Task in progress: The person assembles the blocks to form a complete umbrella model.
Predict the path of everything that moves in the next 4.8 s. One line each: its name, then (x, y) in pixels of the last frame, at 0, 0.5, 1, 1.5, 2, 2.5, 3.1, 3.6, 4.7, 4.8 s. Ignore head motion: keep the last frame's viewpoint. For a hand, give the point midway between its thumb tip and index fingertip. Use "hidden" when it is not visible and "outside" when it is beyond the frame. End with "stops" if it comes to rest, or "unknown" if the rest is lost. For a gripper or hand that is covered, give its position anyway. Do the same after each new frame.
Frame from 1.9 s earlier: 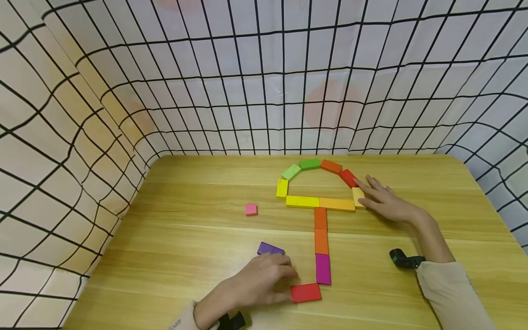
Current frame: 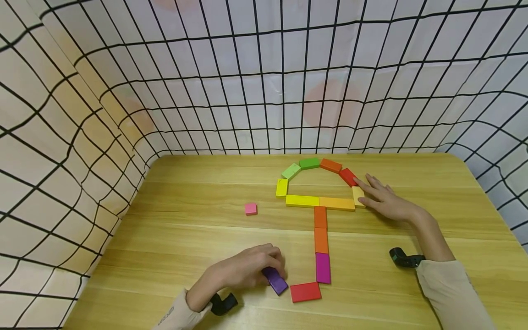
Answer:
small pink square block: (251, 209) (251, 209) (251, 209) (251, 209) (251, 209) (251, 211) (259, 241) (261, 259) stops
left hand: (280, 280) (282, 282) (282, 277) (265, 222) (255, 211) (257, 211) (264, 242) (266, 260) (270, 267) (270, 267)

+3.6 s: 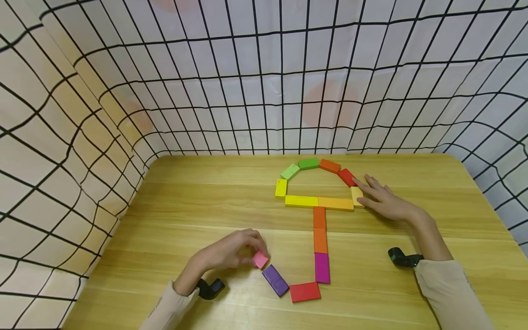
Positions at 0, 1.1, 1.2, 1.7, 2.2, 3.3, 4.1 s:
left hand: (266, 261) (269, 267) (269, 267) (272, 271) stops

